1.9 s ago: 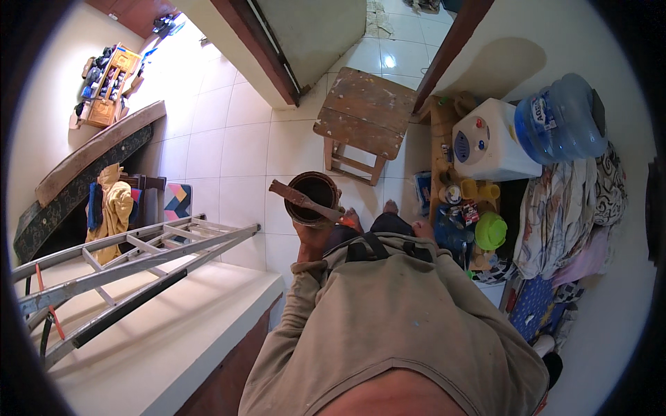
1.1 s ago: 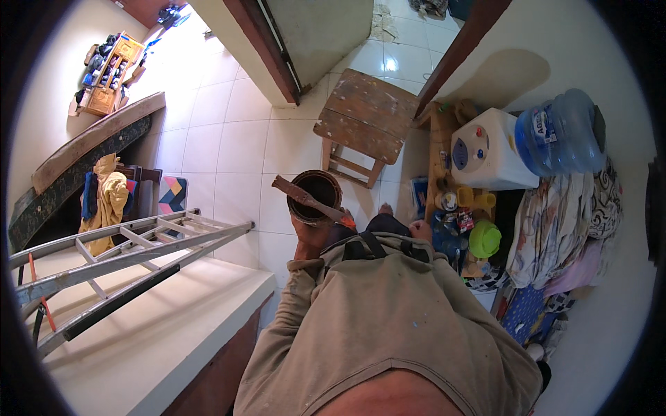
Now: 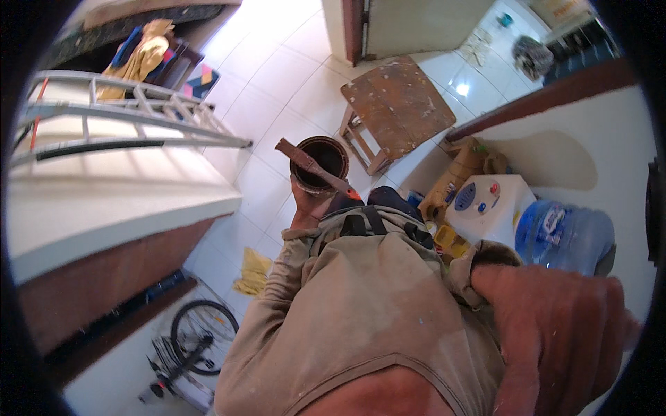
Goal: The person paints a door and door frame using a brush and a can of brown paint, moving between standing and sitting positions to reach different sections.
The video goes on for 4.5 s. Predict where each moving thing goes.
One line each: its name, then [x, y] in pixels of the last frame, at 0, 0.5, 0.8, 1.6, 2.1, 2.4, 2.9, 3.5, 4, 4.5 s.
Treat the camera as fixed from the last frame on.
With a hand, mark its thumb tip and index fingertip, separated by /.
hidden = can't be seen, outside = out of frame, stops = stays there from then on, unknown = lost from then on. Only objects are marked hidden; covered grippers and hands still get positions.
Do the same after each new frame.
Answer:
yellow can of brown paint: [319, 166] [309, 187] [308, 193] [285, 244] [261, 267] [258, 261] [252, 275] [229, 269] [236, 252] [231, 237]
paintbrush with orange-tipped handle: [317, 170] [307, 190] [307, 196] [285, 244] [248, 287] [228, 285] [188, 290] [190, 280] [224, 261] [219, 244]
left hand: [294, 166]/[321, 151] [285, 197]/[303, 178] [286, 204]/[296, 185] [272, 263]/[270, 242] [256, 286]/[250, 271] [259, 283]/[250, 266] [257, 296]/[246, 286] [234, 286]/[222, 276] [238, 265]/[230, 256] [235, 251]/[227, 243]

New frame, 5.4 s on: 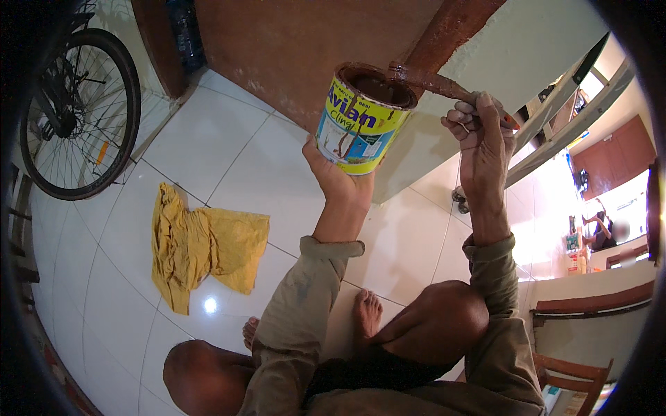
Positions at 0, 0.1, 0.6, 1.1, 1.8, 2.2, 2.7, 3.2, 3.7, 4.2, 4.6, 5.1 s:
yellow can of brown paint: [364, 119] [366, 114] [374, 97] [356, 125] [346, 142] [348, 148] [345, 148] [340, 148] [340, 147] [320, 168] [310, 191] [294, 205]
paintbrush with orange-tipped handle: [450, 89] [450, 89] [483, 77] [484, 73] [505, 42] [511, 26] [509, 15] [433, 91] [468, 73] [453, 111] [435, 111] [421, 118]
left hand: [313, 132]/[340, 110] [316, 125]/[342, 104] [322, 106]/[352, 83] [302, 142]/[330, 116] [291, 161]/[320, 133] [293, 166]/[321, 138] [293, 165]/[320, 138] [288, 167]/[314, 140] [289, 166]/[312, 140] [286, 177]/[304, 158] [277, 191]/[297, 175] [272, 199]/[298, 186]
right hand: [486, 101]/[472, 98] [484, 102]/[471, 98] [499, 91]/[497, 80] [479, 76]/[481, 64] [501, 45]/[502, 34] [502, 29]/[506, 16] [492, 19]/[495, 6] [436, 110]/[432, 92] [461, 84]/[467, 68] [451, 128]/[459, 114] [424, 137]/[432, 110] [410, 117]/[421, 89]

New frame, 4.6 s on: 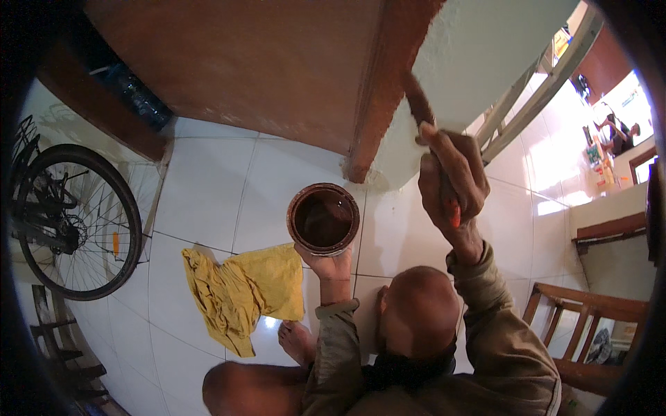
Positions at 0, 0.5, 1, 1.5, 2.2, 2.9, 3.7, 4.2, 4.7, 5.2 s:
yellow can of brown paint: [324, 219] [313, 240] [313, 244] [315, 244] [317, 245] [322, 242] [322, 242] [337, 242] stops
paintbrush with orange-tipped handle: [429, 127] [414, 137] [413, 139] [412, 135] [397, 152] [387, 153] [400, 177] [336, 226] [345, 220] [347, 226]
left hand: [291, 233]/[306, 207] [290, 243]/[310, 218] [289, 246]/[303, 224] [293, 245]/[307, 224] [293, 246]/[307, 225] [293, 247]/[307, 225] [291, 246]/[302, 225] [292, 246]/[315, 221] stops
right hand: [424, 158]/[425, 133] [401, 134]/[405, 107] [402, 150]/[407, 122] [403, 142]/[406, 115] [394, 156]/[394, 130] [388, 166]/[381, 147] [408, 182]/[409, 165] [339, 231]/[338, 222] [346, 227]/[345, 218] [347, 232]/[347, 223]

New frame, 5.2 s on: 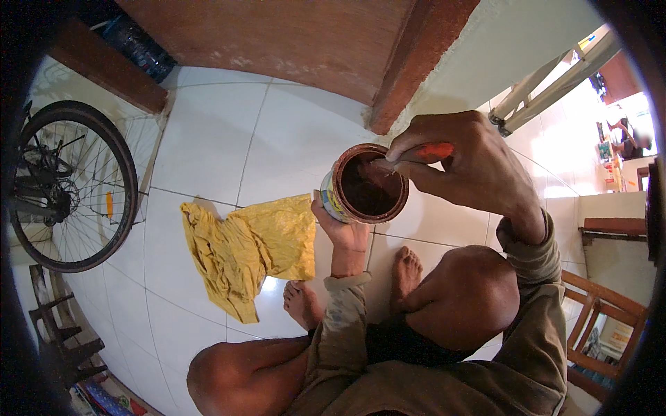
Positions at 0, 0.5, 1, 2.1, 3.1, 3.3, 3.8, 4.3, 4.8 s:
yellow can of brown paint: [364, 185] [370, 182] [372, 127] [363, 146] [370, 148] [368, 150] [371, 151] stops
paintbrush with orange-tipped handle: [401, 160] [423, 164] [471, 109] hidden hidden hidden hidden hidden hidden
left hand: [313, 192]/[337, 165] [321, 189]/[347, 162] [322, 145]/[350, 117] [320, 161]/[347, 134] [328, 159]/[351, 136] stops
right hand: [402, 168]/[400, 157] [433, 172]/[431, 162] [502, 111]/[491, 113] unknown

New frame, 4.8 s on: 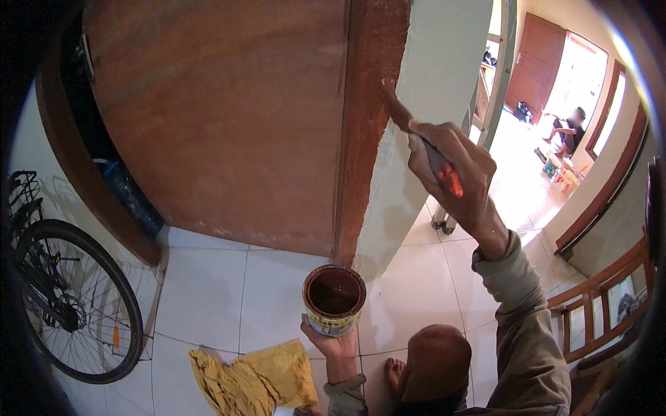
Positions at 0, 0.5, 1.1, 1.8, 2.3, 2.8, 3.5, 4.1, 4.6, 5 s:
paintbrush with orange-tipped handle: [418, 135] [398, 177] [412, 154] [391, 205] [407, 175] [386, 225] [383, 229] [397, 194] [396, 194] [373, 240]
right hand: [413, 140]/[419, 122] [396, 190]/[400, 172] [406, 170]/[411, 149] [385, 218]/[390, 194] [401, 192]/[406, 168] [384, 230]/[386, 212] [382, 235]/[382, 217] [393, 204]/[397, 185] [391, 203]/[392, 184] [375, 247]/[372, 230]

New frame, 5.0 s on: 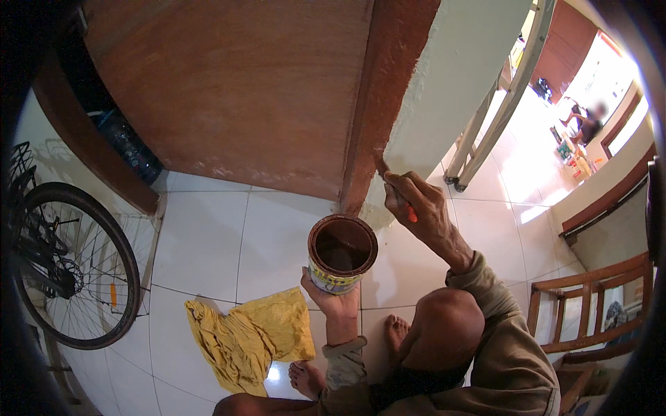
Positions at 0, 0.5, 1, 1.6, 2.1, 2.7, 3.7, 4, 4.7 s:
paintbrush with orange-tipped handle: [392, 184] [414, 119] [373, 89] [403, 33] outside hidden hidden hidden hidden
right hand: [393, 193]/[392, 173] [412, 132]/[406, 106] [372, 95]/[380, 85] [389, 47]/[396, 39] unknown

